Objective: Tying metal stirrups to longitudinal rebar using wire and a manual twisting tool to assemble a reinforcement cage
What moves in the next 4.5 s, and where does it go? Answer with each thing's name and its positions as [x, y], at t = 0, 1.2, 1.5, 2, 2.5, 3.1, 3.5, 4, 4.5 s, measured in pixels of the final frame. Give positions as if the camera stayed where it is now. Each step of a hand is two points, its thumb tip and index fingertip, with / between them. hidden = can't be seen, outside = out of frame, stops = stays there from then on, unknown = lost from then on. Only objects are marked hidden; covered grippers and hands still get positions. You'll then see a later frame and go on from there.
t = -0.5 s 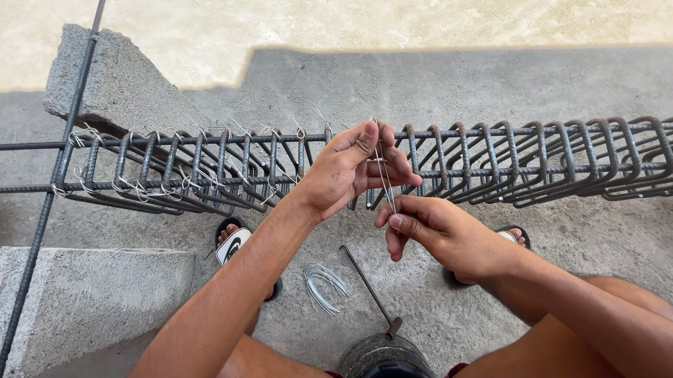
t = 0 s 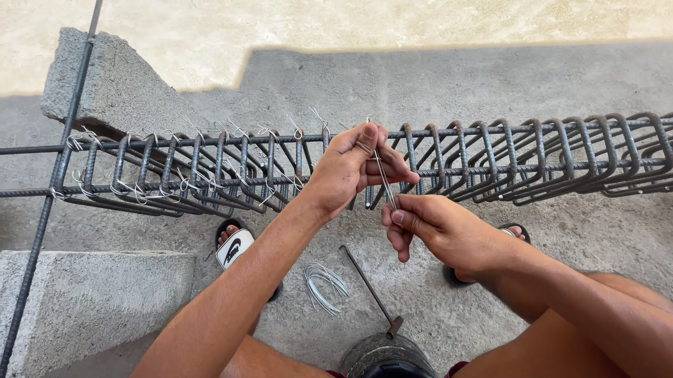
folded piece of silver tie wire: [384, 174] [451, 241] [447, 242] [427, 220] [408, 205] [403, 207] [402, 215] [416, 219] [415, 225]
left hand: [368, 123]/[381, 143] [426, 202]/[440, 216] [419, 204]/[433, 219] [407, 186]/[422, 199] [394, 168]/[410, 182] [380, 172]/[403, 183] [376, 183]/[397, 196] [405, 197]/[429, 187] [387, 185]/[417, 192]
right hand: [394, 210]/[392, 238] [476, 291]/[479, 309] [473, 291]/[478, 307] [453, 266]/[460, 283] [426, 242]/[434, 258] [433, 247]/[425, 269] [434, 258]/[420, 269] [437, 262]/[428, 272] [438, 269]/[432, 281]

